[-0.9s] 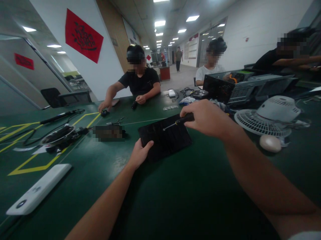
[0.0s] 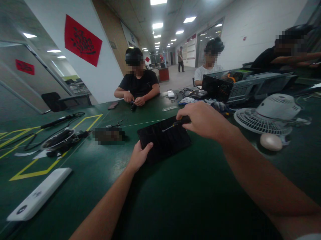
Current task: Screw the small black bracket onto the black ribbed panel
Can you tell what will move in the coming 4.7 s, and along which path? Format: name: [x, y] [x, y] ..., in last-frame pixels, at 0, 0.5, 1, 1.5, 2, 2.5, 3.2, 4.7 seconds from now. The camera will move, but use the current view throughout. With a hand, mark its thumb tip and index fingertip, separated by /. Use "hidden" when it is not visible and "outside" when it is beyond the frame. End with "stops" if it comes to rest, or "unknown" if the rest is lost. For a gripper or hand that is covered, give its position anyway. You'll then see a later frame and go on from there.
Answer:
yellow and black screwdriver: [180, 122] [176, 121] [183, 125] [184, 118] [182, 121] [182, 122] [183, 125] [189, 125]
right hand: [184, 124]/[178, 121] [183, 119]/[175, 120] [185, 126]/[186, 123] [187, 121]/[186, 117] [185, 124]/[183, 120] [183, 123]/[184, 120] [185, 124]/[188, 123] [190, 125]/[195, 127]

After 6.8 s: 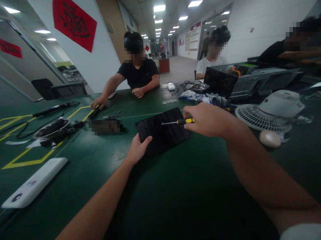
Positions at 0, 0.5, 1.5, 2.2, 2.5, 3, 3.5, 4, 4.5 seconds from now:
yellow and black screwdriver: [183, 121] [184, 119] [183, 119] [182, 119] [180, 121] [185, 113] [183, 115] [184, 114] [182, 115]
right hand: [187, 126]/[187, 121] [188, 122]/[188, 117] [187, 122]/[186, 118] [184, 119]/[185, 118] [181, 117]/[188, 121] [187, 115]/[190, 113] [187, 118]/[187, 114] [187, 116]/[185, 112] [184, 117]/[182, 113]

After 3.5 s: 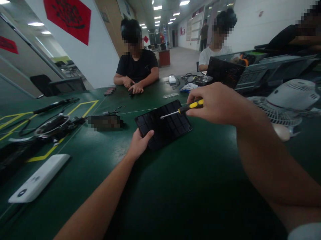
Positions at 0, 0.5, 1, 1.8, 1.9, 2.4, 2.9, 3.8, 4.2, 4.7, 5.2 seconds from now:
yellow and black screwdriver: [185, 108] [186, 107] [183, 108] [180, 111] [180, 108] [183, 110] [187, 103] [181, 107] [181, 107] [179, 108] [181, 114]
right hand: [189, 111]/[189, 106] [189, 108]/[187, 104] [186, 109]/[184, 106] [187, 111]/[182, 107] [186, 110]/[182, 106] [182, 107]/[188, 109] [190, 106]/[190, 103] [185, 109]/[181, 105] [186, 108]/[180, 104] [183, 109]/[180, 106] [180, 112]/[188, 113]

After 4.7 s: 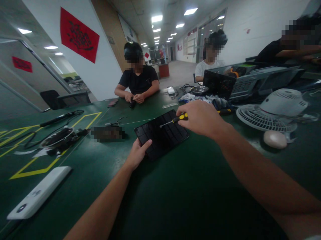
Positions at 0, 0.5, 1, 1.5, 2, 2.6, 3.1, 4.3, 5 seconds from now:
black ribbed panel: [162, 135] [162, 134] [163, 133] [163, 134] [163, 135] [165, 134] [162, 136] [154, 138] [181, 114]
yellow and black screwdriver: [177, 119] [179, 125] [184, 115] [179, 117] [177, 119] [179, 119] [198, 121] [211, 128] [213, 134]
small silver screw: [160, 127] [161, 126] [161, 126] [161, 127] [161, 127] [161, 128] [161, 128] [157, 130] [179, 108]
left hand: [153, 140]/[150, 134] [154, 140]/[151, 135] [153, 140]/[150, 135] [152, 140]/[150, 134] [152, 140]/[150, 134] [153, 140]/[151, 134] [151, 141]/[150, 137] [149, 151]/[142, 150] [187, 126]/[181, 130]
right hand: [181, 120]/[178, 117] [178, 123]/[186, 123] [189, 117]/[183, 112] [185, 116]/[178, 115] [183, 114]/[176, 118] [185, 117]/[179, 116] [200, 123]/[198, 119] [211, 130]/[206, 124] [197, 131]/[196, 123]

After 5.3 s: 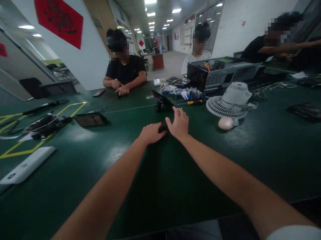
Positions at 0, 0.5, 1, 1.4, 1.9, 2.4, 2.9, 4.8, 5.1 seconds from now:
black ribbed panel: [164, 101] [163, 105] [162, 100] [168, 108] [156, 101] [145, 110] [147, 110] [131, 124] [127, 128]
small black bracket: [159, 107] [156, 111] [149, 113] [143, 115] [143, 115] [134, 118] [124, 121] hidden hidden
small round black nut: [162, 129] [127, 142] [127, 141] [126, 144] [128, 138] hidden hidden hidden hidden
left hand: [166, 133]/[163, 128] [129, 141]/[130, 140] [129, 142]/[131, 140] [127, 144]/[130, 143] [131, 138]/[131, 135] [147, 120]/[148, 114] [123, 118]/[124, 116] [120, 122]/[126, 124] [96, 116]/[120, 115]
right hand: [167, 118]/[172, 108] [167, 114]/[170, 108] [164, 110]/[166, 108] [172, 109]/[173, 110] [155, 115]/[158, 112] [151, 123]/[152, 111] [151, 122]/[152, 123] [113, 145]/[119, 129] [116, 134]/[116, 123]

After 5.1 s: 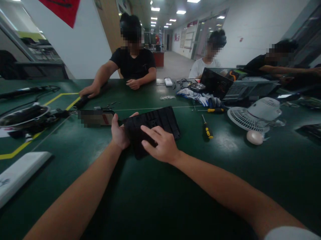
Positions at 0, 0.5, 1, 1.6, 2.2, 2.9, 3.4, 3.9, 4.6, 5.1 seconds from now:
black ribbed panel: [152, 131] [153, 132] [155, 135] [157, 138] [157, 138] stops
left hand: [118, 113]/[140, 115] [133, 121]/[142, 124] unknown
right hand: [145, 139]/[142, 125] [187, 113]/[189, 110] [182, 118]/[180, 118] [155, 120]/[156, 122] [156, 130]/[155, 129] [156, 129]/[155, 128] [157, 128]/[159, 124] [194, 116]/[195, 115] [159, 126]/[155, 126] [159, 125]/[155, 124]

